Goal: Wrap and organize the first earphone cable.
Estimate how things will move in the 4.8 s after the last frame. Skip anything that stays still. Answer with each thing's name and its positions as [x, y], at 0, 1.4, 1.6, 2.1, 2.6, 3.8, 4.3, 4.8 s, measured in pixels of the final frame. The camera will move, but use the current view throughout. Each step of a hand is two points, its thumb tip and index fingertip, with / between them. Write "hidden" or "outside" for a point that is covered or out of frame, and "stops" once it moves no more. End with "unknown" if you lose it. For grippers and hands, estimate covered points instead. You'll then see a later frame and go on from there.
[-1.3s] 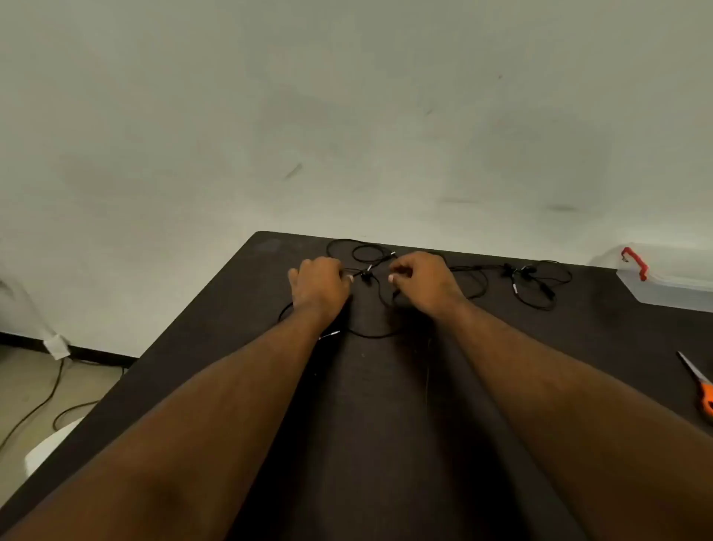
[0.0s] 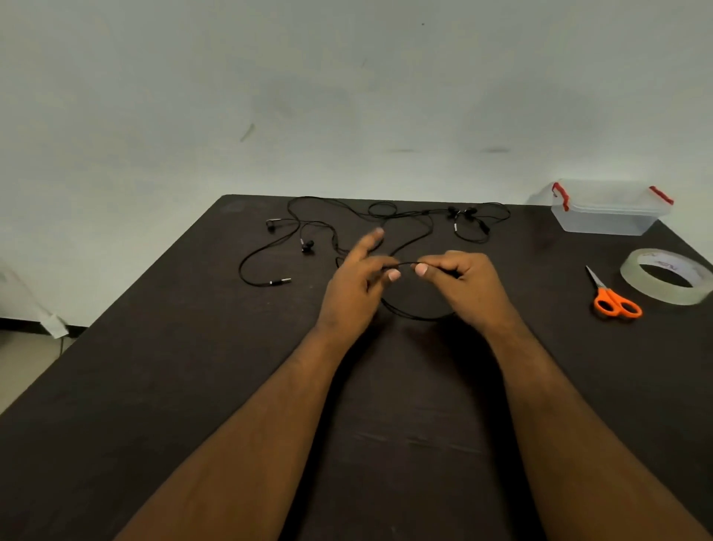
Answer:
black wired earphones: [384, 264] [384, 256] [374, 251] [375, 244] [370, 247] [371, 255] [358, 263] [370, 259]
left hand: [397, 271]/[399, 257] [344, 245]/[329, 196] [404, 268]/[404, 248] [319, 244]/[328, 244] [288, 243]/[300, 238] [297, 240]/[302, 242] [408, 271]/[410, 245] [351, 248]/[354, 252]
right hand: [419, 266]/[413, 259] [426, 260]/[423, 254] [405, 269]/[403, 260] [468, 248]/[475, 240] [473, 248]/[480, 241] [453, 261]/[450, 254] [416, 269]/[411, 264] [424, 269]/[426, 266]

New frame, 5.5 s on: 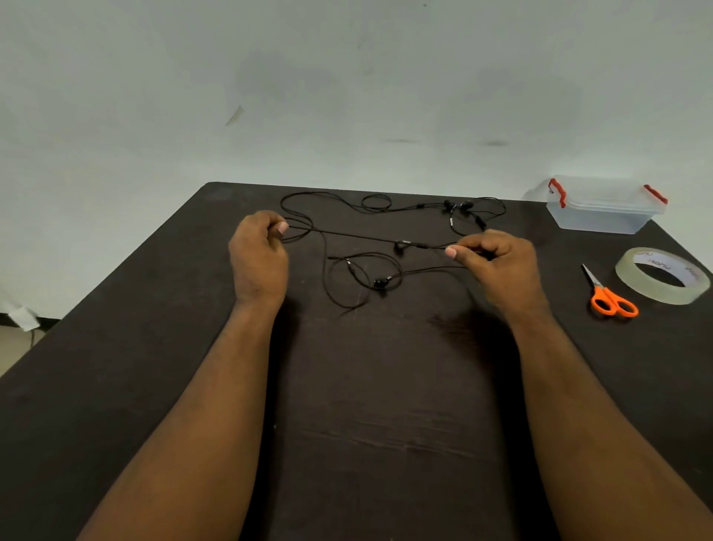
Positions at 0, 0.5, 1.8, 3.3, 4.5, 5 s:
black wired earphones: [373, 259] [398, 258] [364, 258] [394, 255] [448, 273] [437, 262]
left hand: [271, 229]/[284, 226] [387, 257]/[399, 226] [270, 230]/[276, 223] [360, 248]/[362, 244] [376, 252]/[381, 248] [344, 235]/[347, 233]
right hand: [447, 248]/[450, 245] [400, 262]/[405, 259] [463, 251]/[464, 242] [419, 249]/[422, 239] [386, 262]/[385, 234] [476, 224]/[478, 216]

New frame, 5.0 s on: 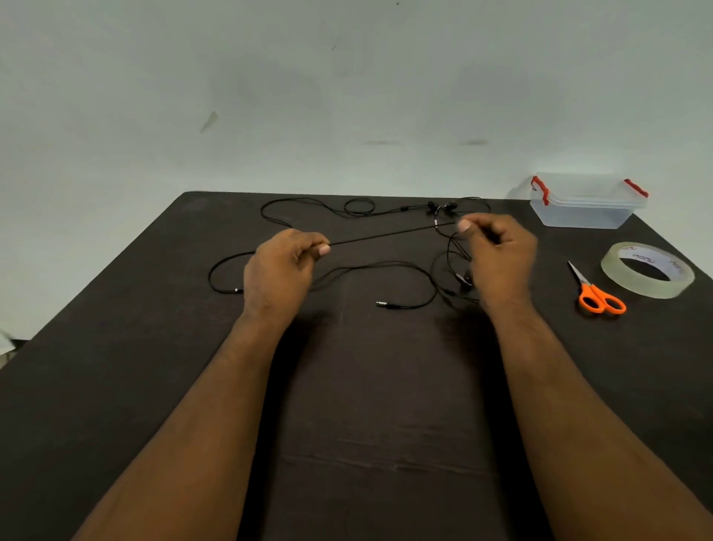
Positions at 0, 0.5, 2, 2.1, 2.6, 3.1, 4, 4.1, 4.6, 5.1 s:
black wired earphones: [421, 265] [418, 263] [388, 250] [382, 254] [439, 262] [427, 251] [453, 261] [446, 262] [452, 266] [431, 265]
left hand: [324, 241]/[327, 239] [294, 237]/[296, 234] [301, 236]/[304, 239] [323, 242]/[326, 246] [355, 262]/[359, 266] [294, 239]/[301, 242] [339, 248]/[345, 250] [349, 246]/[354, 248] [376, 274]/[384, 274] [333, 250]/[333, 226]
right hand: [459, 225]/[461, 216] [481, 224]/[481, 216] [416, 249]/[423, 230] [382, 257]/[400, 208] [360, 276]/[359, 251] [438, 229]/[435, 223] [369, 255]/[392, 192] [365, 261]/[366, 211] [374, 253]/[369, 257] [357, 273]/[355, 275]

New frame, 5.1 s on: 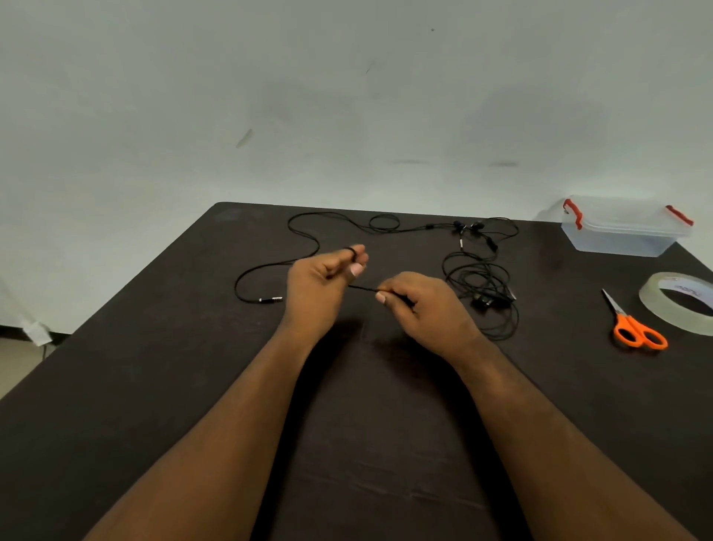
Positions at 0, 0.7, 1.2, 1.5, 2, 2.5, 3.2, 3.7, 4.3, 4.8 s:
black wired earphones: [457, 288] [452, 288] [434, 278] [441, 273] [443, 283] [444, 292] [443, 292] [442, 301] [421, 284] [436, 285]
left hand: [357, 267]/[358, 244] [393, 306]/[408, 299] [394, 306]/[406, 309] [367, 290]/[379, 279] [325, 249]/[321, 230] [400, 315]/[414, 306] [344, 259]/[339, 242] [386, 292]/[406, 298] [322, 237]/[338, 225] [385, 297]/[381, 255]
right hand: [380, 292]/[379, 293] [410, 270]/[414, 271] [441, 252]/[443, 267] [449, 252]/[456, 277] [373, 300]/[385, 303] [408, 264]/[416, 269] [369, 301]/[374, 309] [405, 268]/[404, 278] [375, 300]/[371, 302] [389, 280]/[390, 279]

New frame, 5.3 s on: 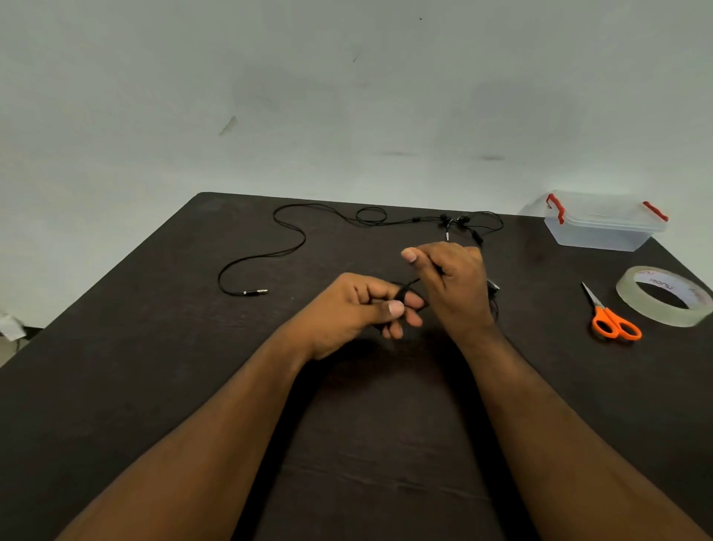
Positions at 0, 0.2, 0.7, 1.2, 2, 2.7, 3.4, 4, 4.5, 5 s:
black wired earphones: [418, 292] [394, 276] [391, 275] [406, 299] [370, 268] [376, 280] [370, 275] [343, 258] [347, 257] [360, 282]
left hand: [400, 305]/[416, 301] [355, 255]/[373, 241] [350, 257]/[349, 231] [388, 289]/[399, 293] [334, 250]/[340, 227] [373, 277]/[399, 267] [362, 267]/[379, 278] [331, 234]/[361, 237] [343, 249]/[359, 247] [360, 247]/[368, 285]
right hand: [409, 246]/[413, 265] [402, 252]/[416, 281] [370, 267]/[373, 273] [391, 263]/[416, 276] [377, 267]/[372, 267] [395, 257]/[405, 273] [375, 269]/[377, 269] [365, 278]/[363, 285] [363, 274]/[359, 268] [385, 257]/[381, 261]

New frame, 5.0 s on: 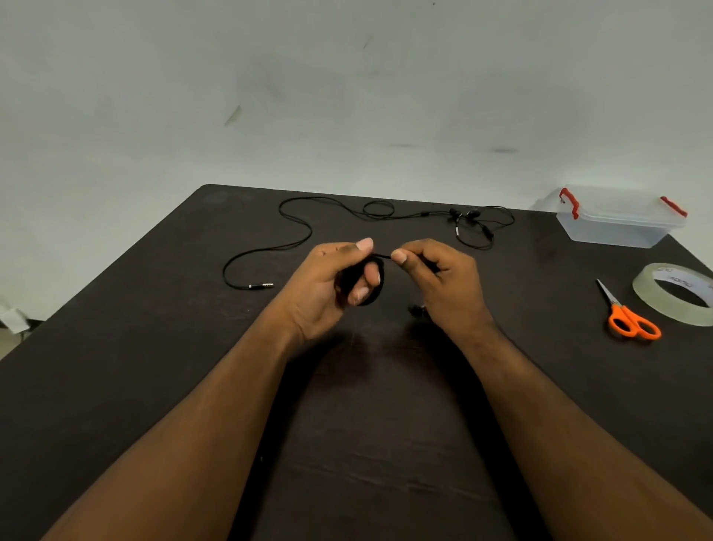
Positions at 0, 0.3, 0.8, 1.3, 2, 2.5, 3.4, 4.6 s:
black wired earphones: [370, 277] [345, 242] [366, 258] [372, 274] [382, 293] [392, 290] [382, 276] [389, 277]
left hand: [370, 240]/[379, 279] [325, 220]/[354, 212] [367, 251]/[384, 250] [386, 284]/[393, 273] [392, 306]/[397, 297] [407, 293]/[412, 287] [386, 276]/[393, 266] [394, 283]/[393, 270]
right hand: [396, 251]/[392, 255] [364, 286]/[358, 278] [378, 272]/[376, 262] [382, 278]/[384, 250] [382, 275]/[372, 268] [404, 236]/[383, 265] [391, 276]/[385, 267] [394, 273]/[377, 265]

